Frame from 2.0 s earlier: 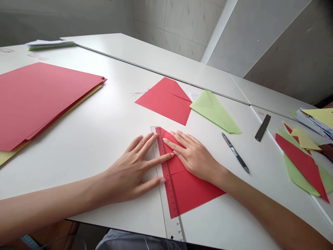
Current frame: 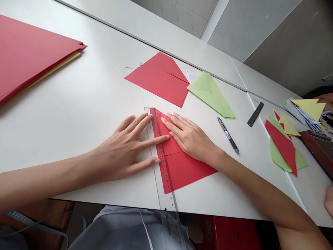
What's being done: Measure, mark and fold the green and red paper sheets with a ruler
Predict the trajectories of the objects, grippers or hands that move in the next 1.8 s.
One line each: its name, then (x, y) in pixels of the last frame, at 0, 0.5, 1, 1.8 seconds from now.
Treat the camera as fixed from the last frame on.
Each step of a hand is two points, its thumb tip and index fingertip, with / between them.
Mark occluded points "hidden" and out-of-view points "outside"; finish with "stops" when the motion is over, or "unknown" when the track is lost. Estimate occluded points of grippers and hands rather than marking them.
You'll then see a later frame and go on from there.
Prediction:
right hand: (171, 131)/(162, 118) (178, 154)/(167, 141) (184, 149)/(170, 149) (184, 149)/(169, 148)

